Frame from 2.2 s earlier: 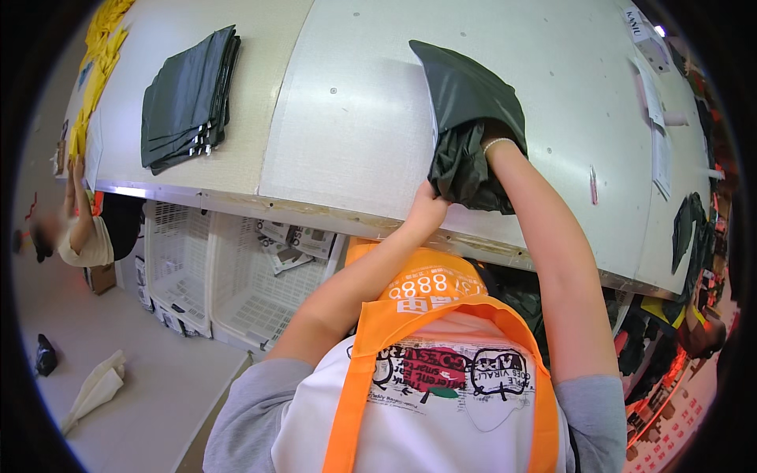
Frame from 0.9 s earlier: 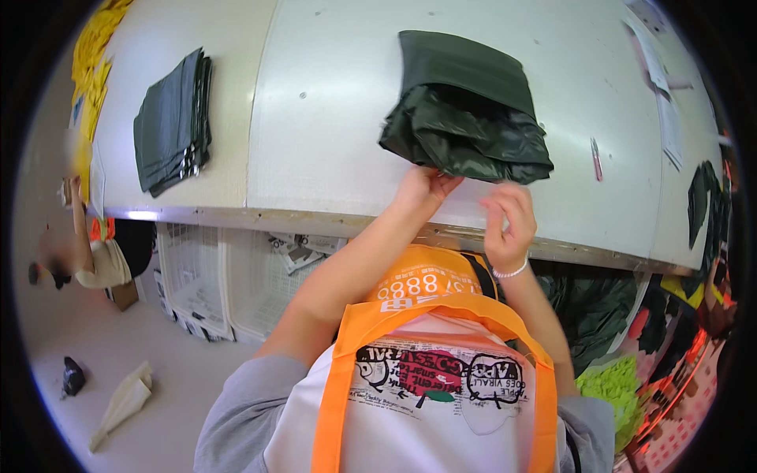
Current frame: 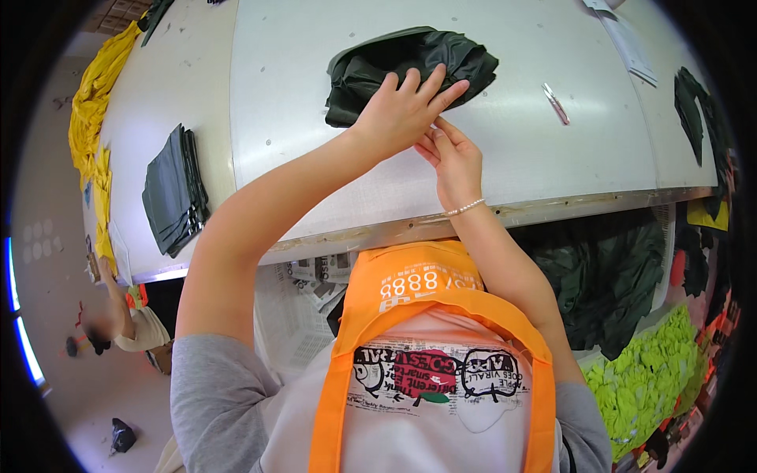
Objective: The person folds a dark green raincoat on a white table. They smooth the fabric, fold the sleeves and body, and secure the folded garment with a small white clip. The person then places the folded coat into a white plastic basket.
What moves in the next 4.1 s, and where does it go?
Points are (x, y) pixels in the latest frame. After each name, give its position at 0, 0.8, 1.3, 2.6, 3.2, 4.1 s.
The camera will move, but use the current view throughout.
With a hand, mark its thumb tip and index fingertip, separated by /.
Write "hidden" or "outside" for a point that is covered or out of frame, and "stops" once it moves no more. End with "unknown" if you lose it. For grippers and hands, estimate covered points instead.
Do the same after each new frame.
dark green raincoat pouch with printed label: (408, 73) (397, 63) (392, 68) (398, 145) (400, 130) (415, 134)
left hand: (418, 113)/(460, 83) (388, 105)/(419, 72) (398, 84)/(425, 54) (446, 181)/(458, 161) (448, 148)/(461, 128) (450, 178)/(447, 155)
right hand: (437, 127)/(428, 117) (423, 111)/(428, 108) (412, 114)/(412, 117) (497, 171)/(504, 163) (438, 215)/(440, 207) (461, 190)/(463, 189)

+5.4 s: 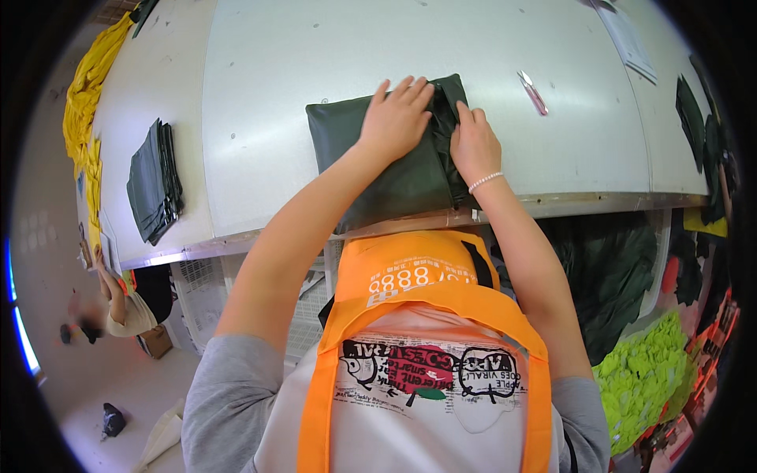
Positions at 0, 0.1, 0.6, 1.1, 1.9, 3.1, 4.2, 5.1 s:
left hand: (424, 113)/(428, 88) (426, 114)/(428, 87) (428, 114)/(422, 101) (410, 117)/(402, 86) (406, 89)/(406, 95) (411, 84)/(407, 94) (436, 104)/(400, 95) (433, 107)/(398, 98)
right hand: (460, 129)/(461, 110) (454, 109)/(456, 98) (430, 97)/(429, 94) (416, 116)/(418, 115) (416, 87)/(416, 87) (435, 119)/(441, 118) (459, 183)/(466, 161) (466, 186)/(466, 183)

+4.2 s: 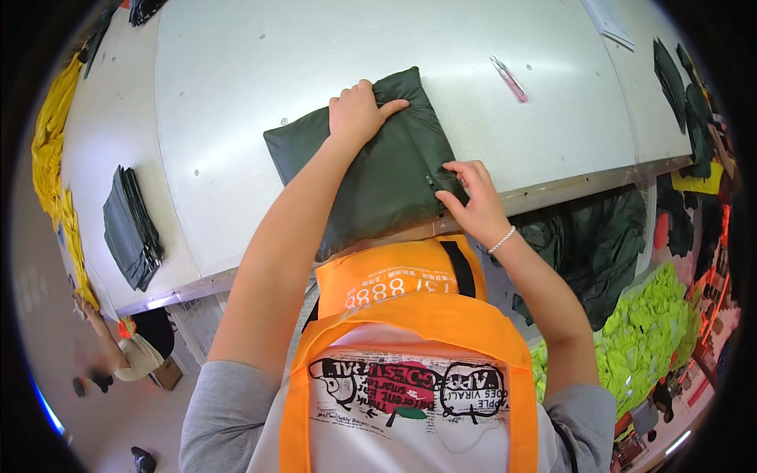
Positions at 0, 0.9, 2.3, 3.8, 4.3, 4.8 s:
dark green raincoat pouch with printed label: (369, 166) (367, 165) (251, 328) (269, 255) stops
packaged raincoat with Poseidon label: hidden hidden (253, 353) (292, 297) (301, 277) (276, 282)
left hand: (407, 105)/(366, 98) (403, 108)/(364, 103) (271, 359)/(277, 358) (298, 305)/(300, 314) (314, 288)/(318, 291) (311, 292)/(307, 287)
right hand: (441, 191)/(446, 167) (449, 193)/(448, 190) (245, 300)/(235, 271) (204, 270)/(189, 251) (201, 277)/(185, 252) (210, 278)/(189, 260)

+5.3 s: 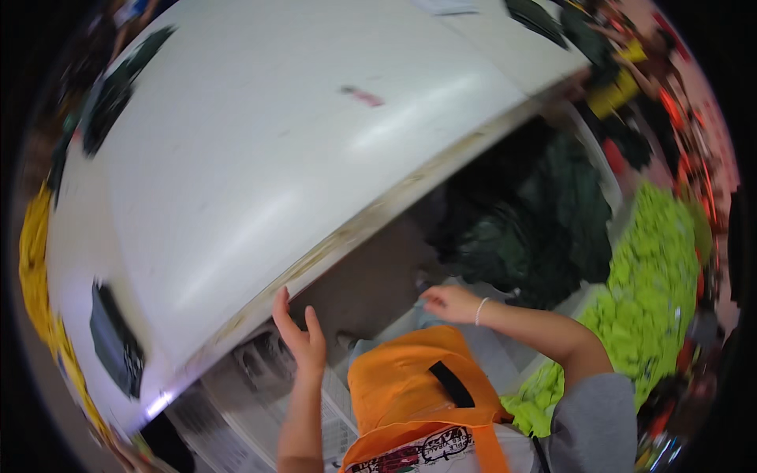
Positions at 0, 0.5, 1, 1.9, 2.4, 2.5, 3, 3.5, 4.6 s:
pink thread snips: (363, 96) (363, 96) (363, 96) (363, 96) (363, 96) (363, 96) (369, 102) (475, 34) (474, 42)
dark green hooded raincoat: (509, 242) (509, 234) (572, 206) (511, 181) outside outside outside (219, 39) (111, 431)
left hand: (311, 312)/(286, 295) (428, 188)/(423, 154) (428, 190)/(424, 153) (483, 217)/(415, 161) (239, 457)/(141, 428) (249, 472)/(159, 448) outside/(218, 441) (382, 420)/(326, 347) unknown
right hand: (430, 312)/(427, 302) (508, 239)/(516, 230) (595, 200)/(592, 212) (554, 142)/(559, 86) (470, 252)/(417, 237) (421, 182)/(397, 176) (399, 119)/(389, 104) (465, 60)/(462, 44) (268, 293)/(236, 253)

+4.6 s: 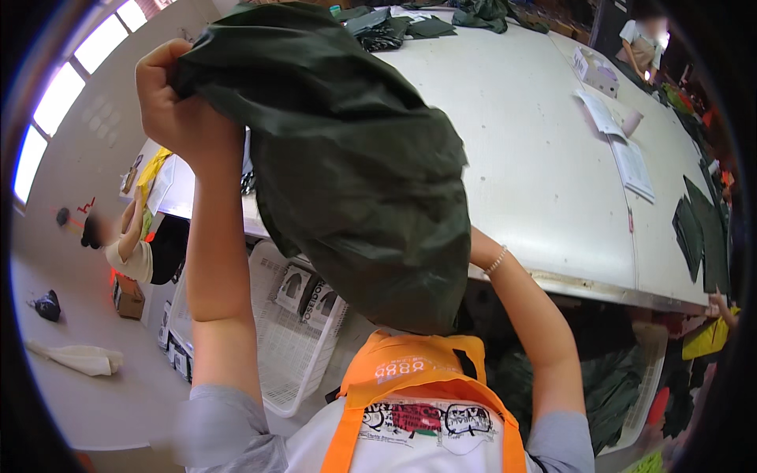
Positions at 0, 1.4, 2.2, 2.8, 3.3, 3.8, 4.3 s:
dark green hooded raincoat: (355, 171) (475, 158) (530, 168) (436, 289) (464, 237) (484, 220) (477, 204)
left hand: (220, 48)/(193, 50) (487, 265)/(481, 254) (444, 234)/(444, 213) (316, 202)/(308, 180) (291, 95)/(278, 71) (385, 191)/(379, 173) (384, 161)/(380, 158)
right hand: (426, 233)/(422, 205) outside unknown

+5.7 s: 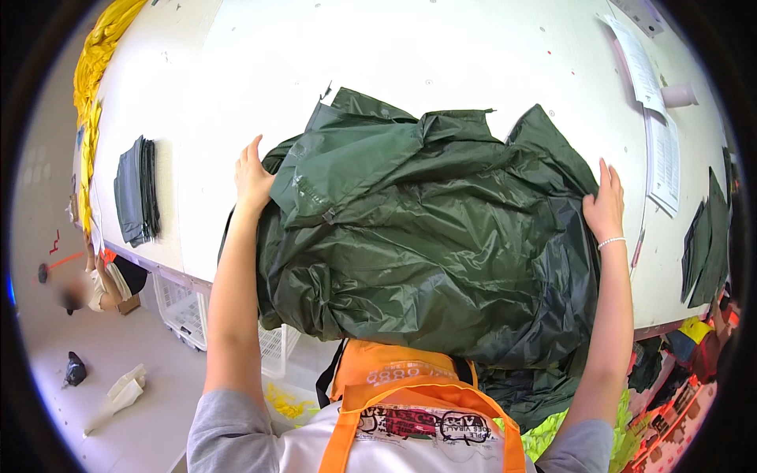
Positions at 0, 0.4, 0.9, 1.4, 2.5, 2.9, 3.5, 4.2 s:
dark green hooded raincoat: (426, 242) (428, 228) (427, 229) (434, 208) (435, 243) (405, 246) (390, 237) (422, 242)
left hand: (284, 159)/(264, 141) (354, 113)/(352, 115) (331, 85)/(348, 105) (317, 88)/(319, 97) (419, 262)/(432, 240) (447, 245)/(440, 226) (443, 301)/(450, 281) (314, 186)/(308, 184)
right hand: (590, 197)/(601, 164) (468, 131)/(452, 113) (542, 234)/(538, 224) (566, 120)/(567, 132) (506, 189)/(490, 165) (515, 233)/(522, 220) (449, 208)/(446, 208) (501, 214)/(518, 200)

